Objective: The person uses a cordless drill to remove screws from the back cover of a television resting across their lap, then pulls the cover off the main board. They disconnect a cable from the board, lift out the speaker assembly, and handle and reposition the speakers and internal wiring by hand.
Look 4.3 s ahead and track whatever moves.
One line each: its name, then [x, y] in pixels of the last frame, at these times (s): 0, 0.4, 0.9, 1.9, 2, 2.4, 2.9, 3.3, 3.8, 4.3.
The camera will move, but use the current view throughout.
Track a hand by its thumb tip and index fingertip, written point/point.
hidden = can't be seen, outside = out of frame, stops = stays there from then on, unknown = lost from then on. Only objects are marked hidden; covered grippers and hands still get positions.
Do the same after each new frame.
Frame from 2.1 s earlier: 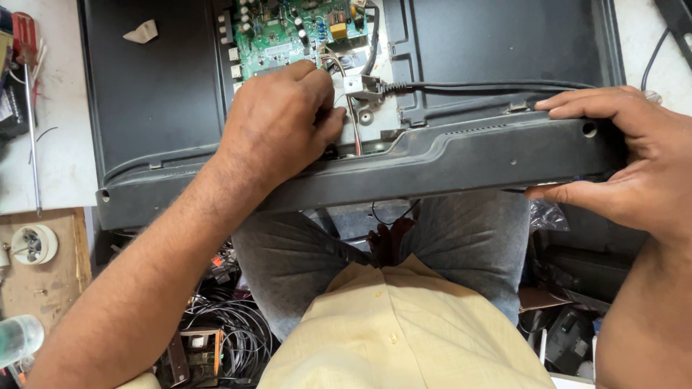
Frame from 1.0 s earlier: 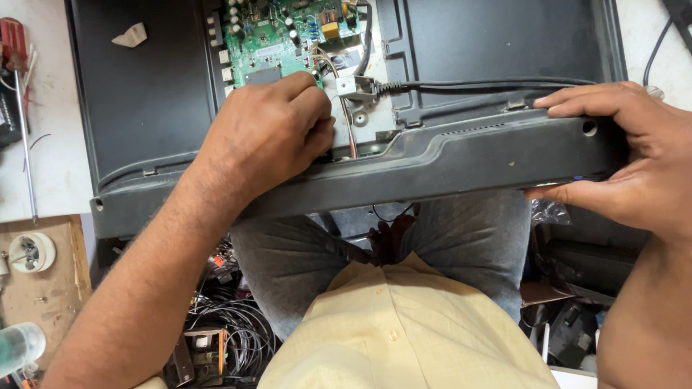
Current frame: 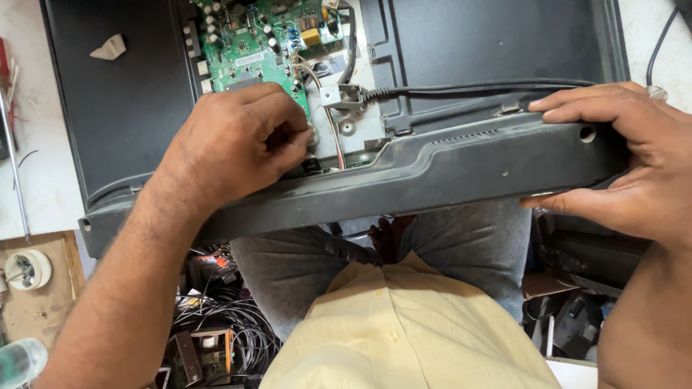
long black plastic TV speaker cover: [355, 190] [354, 192] [354, 191] [355, 191] [356, 191] [353, 187] [318, 190] stops
left hand: [304, 135]/[292, 126] [315, 129]/[291, 124] [314, 134]/[291, 119] [307, 133]/[294, 122] [309, 134]/[290, 126] [282, 135]/[272, 130] [195, 116]/[185, 116] [197, 123]/[187, 119] [207, 118]/[196, 111] [209, 119]/[199, 111]
right hand: [526, 200]/[552, 120] [526, 201]/[554, 120] [527, 200]/[554, 118] [528, 200]/[556, 117] [528, 197]/[556, 116] [518, 194]/[533, 97] [318, 127]/[300, 113] [296, 124]/[288, 105] stops

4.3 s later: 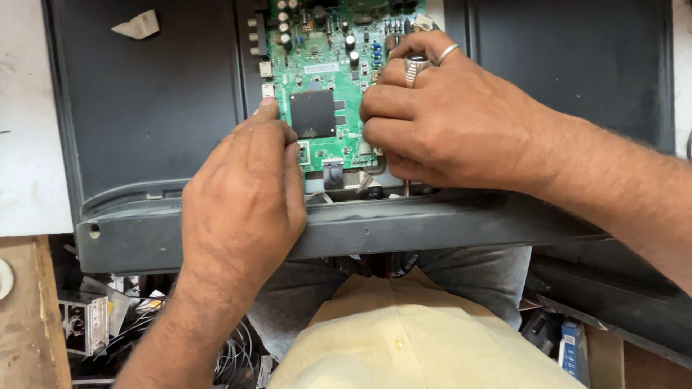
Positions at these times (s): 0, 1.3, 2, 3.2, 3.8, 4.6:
left hand: [290, 146]/[282, 138] [388, 169]/[377, 161] [393, 166]/[377, 146] [320, 162]/[312, 153] [316, 161]/[311, 153] [328, 166]/[317, 150]
right hand: [383, 158]/[382, 137] [433, 169]/[409, 148] [430, 170]/[406, 146] [392, 175]/[382, 164] [397, 170]/[394, 152] [403, 170]/[394, 168]

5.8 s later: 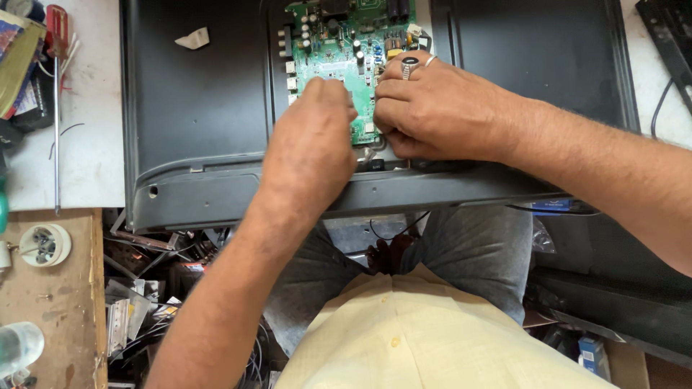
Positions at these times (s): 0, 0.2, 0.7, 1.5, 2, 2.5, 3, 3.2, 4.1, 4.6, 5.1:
long black plastic TV speaker cover: [376, 190] [376, 190] [376, 190] [376, 190] [376, 190] [376, 190] [376, 190] [376, 190] [376, 190] [386, 208] [384, 212]
red and white speaker cable: [413, 140] [413, 140] [413, 140] [413, 140] [413, 140] [410, 142] [403, 140] [402, 142] [399, 135] [414, 149] [561, 380]
left hand: [342, 118]/[337, 109] [323, 116]/[312, 115] [363, 262]/[372, 238] [325, 114]/[316, 92] [334, 108]/[318, 101] [327, 115]/[315, 105] [324, 116]/[312, 106] [321, 118]/[311, 110] [307, 103]/[270, 98] [304, 275]/[269, 182] [265, 288]/[186, 281]
right hand: [393, 143]/[387, 121] [398, 142]/[393, 122] [441, 230]/[425, 210] [408, 141]/[410, 129] [451, 75]/[451, 63] [394, 85]/[390, 73] [381, 83]/[380, 72] [380, 82]/[382, 71] [425, 158]/[431, 114] [450, 235]/[445, 204] [549, 290]/[614, 257]

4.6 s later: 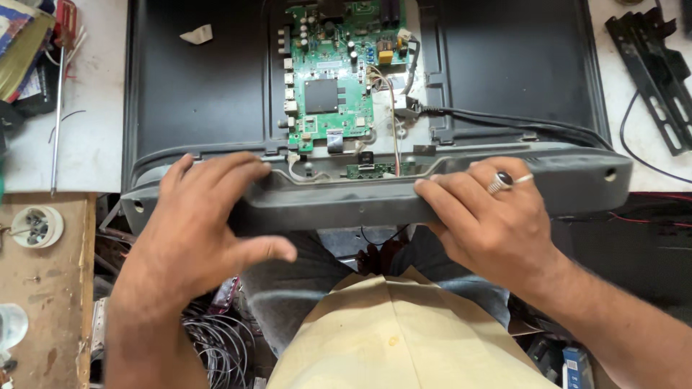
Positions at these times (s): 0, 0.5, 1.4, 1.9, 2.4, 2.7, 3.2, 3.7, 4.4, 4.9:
long black plastic TV speaker cover: [373, 199] [370, 198] [348, 133] [362, 139] [425, 66] [617, 210] [666, 343] [649, 306] [645, 240] [408, 137]
black rectangular speaker: hidden [153, 217] [214, 126] [222, 150] [381, 210] [518, 281] [617, 353] [595, 337] [587, 325] [602, 163]
red and white speaker cable: [395, 130] [508, 307] [392, 215] [404, 226] hidden hidden hidden hidden hidden [428, 58]
left hand: [291, 251]/[262, 161] [253, 249]/[180, 230] [233, 180]/[214, 147] [233, 184]/[231, 98] [417, 251]/[339, 163] [518, 362]/[470, 266] [368, 193]/[393, 209] [364, 194]/[387, 211] [429, 238]/[442, 242] [221, 171]/[223, 86]
right hand: [429, 218]/[424, 185] [512, 254]/[562, 214] [483, 182]/[570, 104] [512, 177]/[609, 93] [580, 263]/[603, 64] outside/[659, 162] outside [643, 295]/outside [593, 284]/[621, 213] [474, 176]/[439, 85]

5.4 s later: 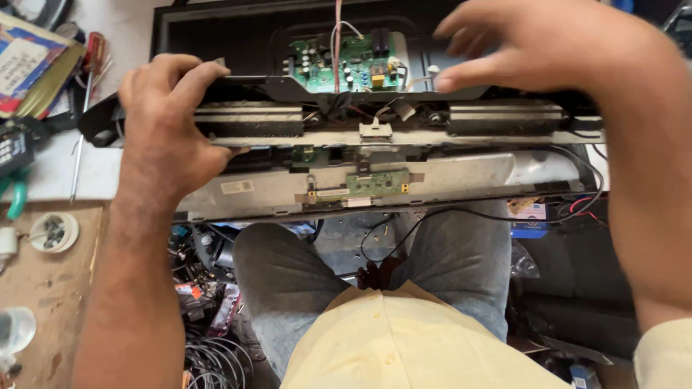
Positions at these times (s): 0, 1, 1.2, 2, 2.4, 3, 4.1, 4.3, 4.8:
long black plastic TV speaker cover: [357, 115] [383, 86] [372, 83] [364, 87] [367, 88] [376, 90] [336, 87] stops
black rectangular speaker: [505, 117] [464, 106] [457, 105] [449, 107] [451, 108] [466, 103] [462, 95] stops
red and white speaker cable: [337, 45] [378, 6] [372, 7] [359, 4] [362, 1] [364, 2] [307, 12] stops
left hand: [242, 137]/[219, 77] [503, 164]/[498, 113] [509, 150]/[504, 108] [528, 135]/[503, 100] [529, 136]/[503, 102] [461, 115]/[486, 45] [393, 69]/[399, 59] stops
right hand: [444, 85]/[453, 28] [535, 142]/[555, 127] [529, 138]/[547, 128] [524, 137]/[541, 127] [516, 135]/[540, 128] [536, 126]/[551, 121] [392, 117]/[442, 90] [388, 123]/[442, 83] [387, 124]/[442, 80]

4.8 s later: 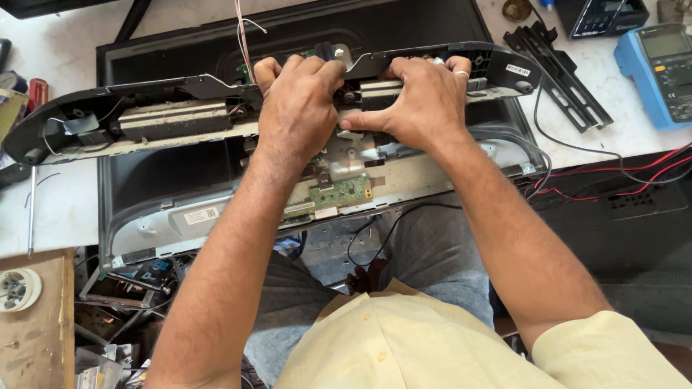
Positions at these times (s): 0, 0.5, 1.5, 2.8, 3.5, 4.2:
long black plastic TV speaker cover: [287, 106] [296, 103] [309, 106] stops
black rectangular speaker: [409, 93] [406, 92] [399, 103] [391, 135] [389, 142] [389, 145]
red and white speaker cable: [241, 35] [243, 38] [237, 56] stops
left hand: [339, 76]/[343, 68] [344, 73]/[346, 64] [323, 97]/[332, 76] [326, 122]/[329, 107] [320, 127]/[331, 116] [320, 125]/[318, 105]
right hand: [342, 132]/[389, 84] [339, 127]/[379, 86] [406, 10]/[362, 98] [360, 115]/[357, 143] [362, 123]/[360, 150] [365, 120]/[364, 152]

